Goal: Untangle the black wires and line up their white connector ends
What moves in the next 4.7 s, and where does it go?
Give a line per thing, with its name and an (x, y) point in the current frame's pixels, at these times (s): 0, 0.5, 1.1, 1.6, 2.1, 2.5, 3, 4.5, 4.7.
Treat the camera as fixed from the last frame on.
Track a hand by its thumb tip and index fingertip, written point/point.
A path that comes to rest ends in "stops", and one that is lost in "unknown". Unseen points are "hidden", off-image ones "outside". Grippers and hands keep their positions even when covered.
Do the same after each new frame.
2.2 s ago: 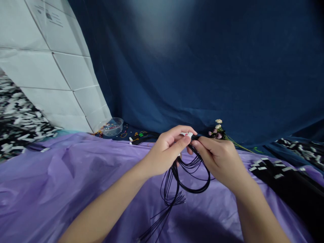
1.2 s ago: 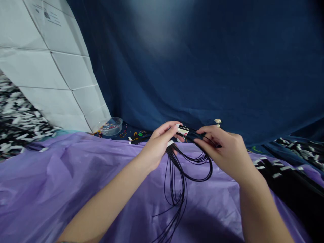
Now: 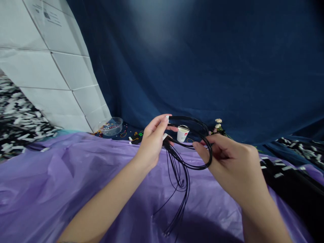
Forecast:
looped black wire bundle with white connectors: (183, 150) (184, 149) (185, 149) (188, 147) (188, 142) (192, 148) (191, 155) stops
left hand: (169, 117)/(172, 115) (168, 116)/(171, 115) (170, 115)/(174, 114) (170, 117)/(174, 115) (159, 112)/(165, 107) (160, 115)/(166, 111) (158, 119)/(168, 115) (160, 117)/(164, 114) (159, 117)/(164, 114)
right hand: (196, 146)/(202, 149) (190, 146)/(192, 153) (191, 144)/(205, 157) (191, 142)/(194, 125) (182, 147)/(187, 156) (176, 153)/(173, 160) (174, 159)/(175, 164) (175, 155)/(169, 158) (176, 153)/(167, 153)

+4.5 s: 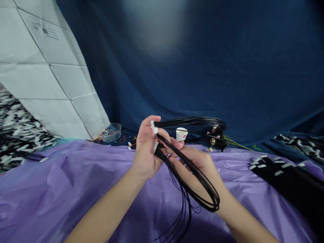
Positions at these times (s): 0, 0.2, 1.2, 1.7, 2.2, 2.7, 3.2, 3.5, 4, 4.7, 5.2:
looped black wire bundle with white connectors: (186, 159) (186, 159) (187, 158) (187, 153) (181, 145) (187, 153) (191, 163) (192, 166) (193, 168) (194, 171) (194, 174)
left hand: (153, 123)/(158, 120) (153, 124)/(158, 120) (155, 124)/(160, 119) (159, 123)/(164, 118) (155, 118)/(159, 114) (168, 124)/(171, 121) (177, 128)/(178, 129) (178, 131)/(180, 132) (180, 132)/(182, 133) (188, 137)/(189, 139) (190, 139)/(191, 143)
right hand: (172, 159)/(166, 162) (172, 157)/(164, 157) (178, 159)/(174, 162) (191, 157)/(185, 157) unknown

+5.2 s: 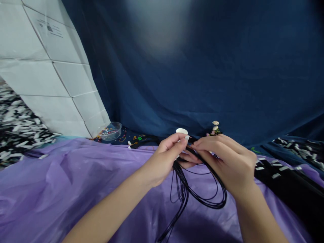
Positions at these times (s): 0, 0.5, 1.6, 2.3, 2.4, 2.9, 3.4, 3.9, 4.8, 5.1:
looped black wire bundle with white connectors: (194, 173) (189, 165) (183, 151) (182, 152) (183, 152) (184, 154) (183, 153) (182, 152) (182, 157) (185, 164)
left hand: (191, 139)/(192, 144) (183, 133)/(183, 136) (167, 121)/(168, 125) (166, 121)/(168, 123) (167, 121)/(169, 124) (169, 123)/(172, 125) (169, 123)/(171, 125) (169, 123)/(169, 126) (175, 127)/(176, 130) (184, 132)/(185, 134)
right hand: (199, 148)/(197, 150) (200, 144)/(199, 142) (193, 148)/(202, 161) (177, 155)/(176, 159) (177, 155)/(175, 159) (178, 154)/(177, 159) (184, 146)/(184, 147) (224, 124)/(217, 121) (199, 141)/(199, 141) (195, 143)/(193, 143)

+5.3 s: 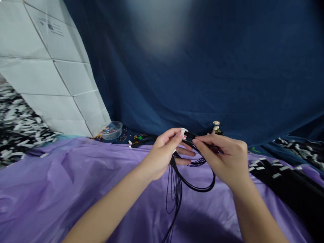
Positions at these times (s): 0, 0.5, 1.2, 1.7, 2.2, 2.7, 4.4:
looped black wire bundle with white connectors: (187, 163) (190, 163) (191, 164) (187, 166) (187, 166) (181, 176) (125, 165)
slim black wire bundle with white connector: hidden (7, 187) (7, 187) (7, 187) (7, 187) (7, 187) outside
left hand: (186, 132)/(187, 134) (186, 133)/(188, 134) (187, 135)/(190, 136) (186, 137)/(189, 138) (187, 137)/(190, 140) (178, 142)/(183, 141) (109, 144)/(111, 146)
right hand: (197, 142)/(195, 142) (199, 144)/(196, 145) (196, 142)/(195, 148) (195, 142)/(193, 146) (196, 142)/(193, 151) (192, 150)/(189, 160) outside

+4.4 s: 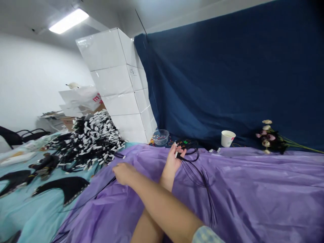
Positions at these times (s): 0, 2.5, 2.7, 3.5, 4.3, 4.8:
looped black wire bundle with white connectors: (191, 159) (194, 164) (194, 165) (203, 166) (200, 169) (201, 172)
left hand: (175, 143)/(177, 145) (183, 147)/(185, 146) (182, 147)/(184, 146) (191, 151)/(193, 152) (187, 151)/(186, 154) (188, 151)/(187, 154)

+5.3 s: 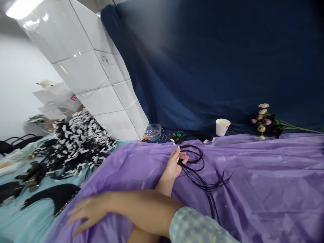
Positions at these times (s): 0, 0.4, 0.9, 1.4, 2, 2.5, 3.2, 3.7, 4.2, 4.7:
looped black wire bundle with white connectors: (194, 168) (194, 168) (197, 166) (212, 176) (249, 115) (257, 117) (277, 117) (279, 119) (276, 114) (294, 112)
left hand: (180, 148)/(179, 151) (180, 148)/(179, 150) (183, 147)/(181, 149) (188, 137)/(190, 139) (221, 93)/(220, 95) (234, 95)/(232, 97) (238, 93)/(237, 96) (257, 90)/(251, 92) (242, 83)/(236, 85) (252, 84)/(248, 85)

